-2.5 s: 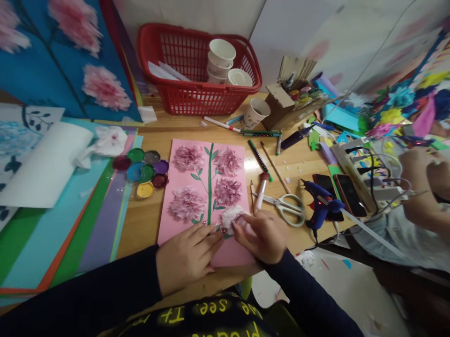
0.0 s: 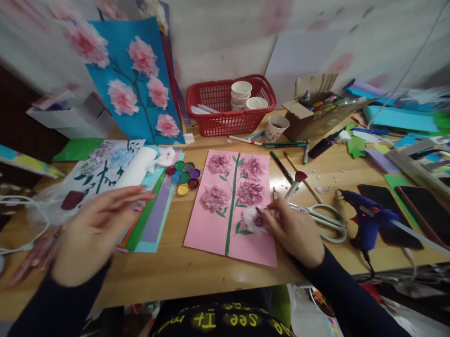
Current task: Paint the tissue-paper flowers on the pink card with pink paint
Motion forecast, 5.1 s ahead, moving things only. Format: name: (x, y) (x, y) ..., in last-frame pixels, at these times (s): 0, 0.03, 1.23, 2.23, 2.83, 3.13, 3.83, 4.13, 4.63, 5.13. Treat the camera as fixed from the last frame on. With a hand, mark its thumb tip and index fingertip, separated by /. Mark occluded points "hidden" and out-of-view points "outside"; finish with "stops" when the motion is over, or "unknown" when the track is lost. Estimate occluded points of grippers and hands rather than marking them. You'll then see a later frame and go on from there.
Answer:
makeup brush with pale handle and dark pink bristles: (293, 187) (293, 187) (293, 187) (293, 187) (265, 199) (270, 200) stops
pink card with tissue-paper flowers: (233, 201) (233, 201) (227, 192) (228, 194) (231, 196) stops
right hand: (264, 210)/(271, 211) (269, 207)/(274, 210) (249, 204)/(258, 209) (268, 202)/(272, 209) (266, 213)/(269, 216) (255, 229)/(261, 225) (277, 217)/(279, 214) (271, 216)/(271, 214) (265, 204)/(269, 208) (301, 177)/(301, 203)

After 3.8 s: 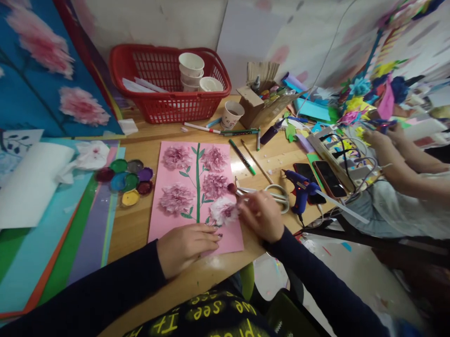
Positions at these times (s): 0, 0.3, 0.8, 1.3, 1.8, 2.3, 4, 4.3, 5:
small clear round pot of pink pigment: hidden hidden hidden (264, 190) (256, 203) (256, 208) (249, 161) (244, 165) hidden
left hand: (208, 249)/(221, 249) (209, 249)/(222, 249) (207, 248)/(221, 250) (205, 250)/(221, 252) (205, 248)/(221, 253) (206, 237)/(215, 237) unknown
right hand: (242, 207)/(243, 203) (237, 208)/(237, 205) (231, 198)/(235, 200) (263, 169)/(264, 193) (265, 187)/(253, 195) (275, 193)/(256, 197) (240, 165)/(245, 158) (243, 165)/(240, 165) (248, 201)/(251, 206)

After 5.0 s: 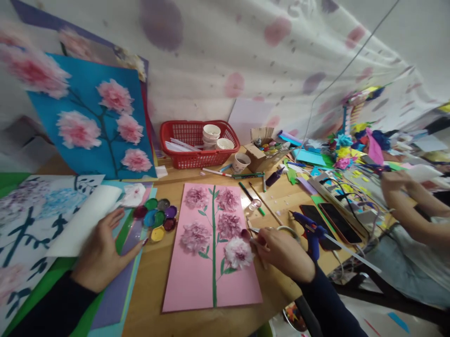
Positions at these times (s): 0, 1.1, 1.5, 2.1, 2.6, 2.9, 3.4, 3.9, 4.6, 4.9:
makeup brush with pale handle and dark pink bristles: (255, 241) (89, 202) (81, 203) (71, 209) (101, 231) (222, 247) (239, 243) (236, 246) (258, 257) (263, 247)
left hand: (143, 234)/(123, 207) (150, 232)/(149, 227) (152, 230)/(151, 225) (150, 226)/(149, 228) (139, 237)/(148, 231) (213, 304)/(221, 295) (223, 308)/(227, 290) (224, 305)/(228, 289) (217, 287)/(230, 277) (217, 285)/(230, 277)
right hand: (261, 242)/(264, 248) (140, 198)/(148, 199) (139, 198)/(149, 201) (136, 197)/(147, 200) (206, 201)/(210, 206) (245, 245)/(247, 252) (242, 249)/(244, 255) (243, 250)/(243, 256) (258, 263)/(254, 263) (259, 261)/(255, 259)

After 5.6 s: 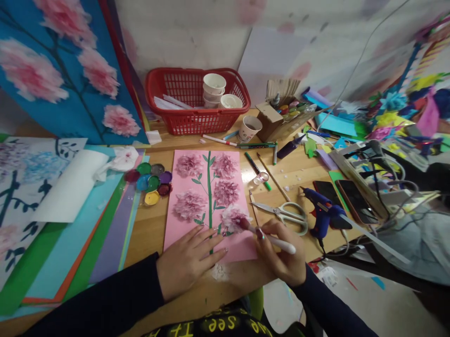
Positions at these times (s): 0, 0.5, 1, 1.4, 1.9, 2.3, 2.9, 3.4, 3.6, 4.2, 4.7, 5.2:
makeup brush with pale handle and dark pink bristles: (267, 237) (262, 232) (249, 221) (250, 207) (250, 202) (255, 202) (270, 234) (269, 237) (258, 250) (255, 246) (266, 252) (219, 197)
left hand: (210, 258)/(225, 251) (211, 257)/(225, 250) (213, 257)/(224, 250) (212, 257)/(224, 250) (212, 257)/(225, 250) (212, 256)/(223, 250) (207, 254)/(224, 252) (204, 257)/(224, 253) (205, 258)/(224, 253) (207, 260)/(224, 252) (211, 267)/(224, 260) (134, 217)/(143, 216)
right hand: (258, 236)/(257, 238) (256, 234)/(254, 236) (242, 222)/(239, 224) (244, 205)/(249, 212) (243, 201)/(247, 208) (247, 200)/(251, 209) (264, 236)/(261, 236) (264, 242)/(260, 239) (257, 246)/(252, 242) (252, 246)/(248, 248) (259, 246)/(255, 248) (213, 201)/(217, 196)

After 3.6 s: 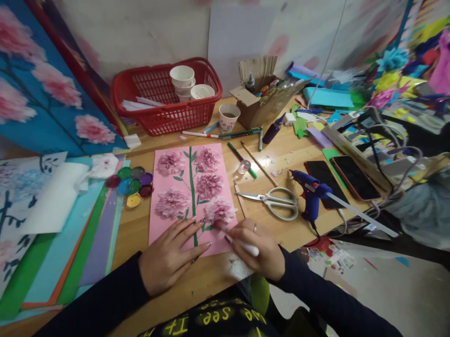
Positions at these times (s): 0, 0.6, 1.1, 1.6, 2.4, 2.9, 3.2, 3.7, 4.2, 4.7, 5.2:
makeup brush with pale handle and dark pink bristles: (236, 239) (234, 235) (243, 239) (175, 190) (96, 174) (103, 176) (94, 177) (105, 175) (98, 177) (98, 175) (200, 186)
left hand: (189, 252)/(208, 246) (191, 253)/(208, 244) (193, 260)/(208, 252) (106, 219)/(117, 218) (106, 204)/(114, 195) (105, 202)/(115, 197) (105, 202)/(114, 195) (106, 202)/(113, 197) (105, 202)/(113, 194) (107, 202)/(116, 195) (88, 208)/(97, 192)
right hand: (236, 235)/(229, 232) (230, 235)/(227, 237) (237, 234)/(232, 237) (169, 195)/(174, 189) (98, 178)/(101, 177) (97, 179)/(112, 170) (95, 183)/(98, 176) (96, 178)/(117, 168) (97, 176)/(104, 173) (89, 172)/(115, 168) (195, 181)/(199, 173)

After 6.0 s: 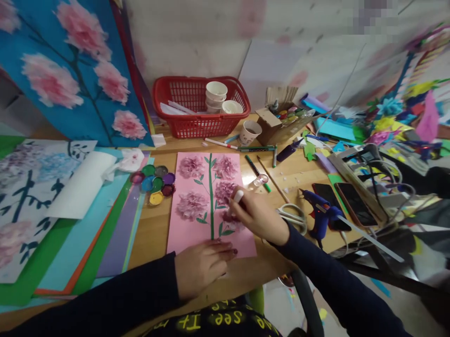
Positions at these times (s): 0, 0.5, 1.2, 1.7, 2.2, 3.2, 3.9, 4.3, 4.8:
makeup brush with pale handle and dark pink bristles: (234, 204) (247, 195) (245, 229) (260, 242) (264, 230) (255, 205) (250, 211) (257, 208) (246, 245)
left hand: (227, 270)/(231, 266) (226, 270)/(232, 262) (225, 270)/(231, 267) (223, 267)/(231, 265) (223, 266)/(230, 268) (225, 263)/(231, 263) stops
right hand: (233, 195)/(238, 202) (240, 193)/(246, 201) (242, 234)/(238, 233) (257, 243)/(250, 240) (268, 235)/(266, 234) (256, 206)/(255, 212) (249, 207)/(250, 216) (254, 212)/(253, 218) (249, 240)/(247, 236)

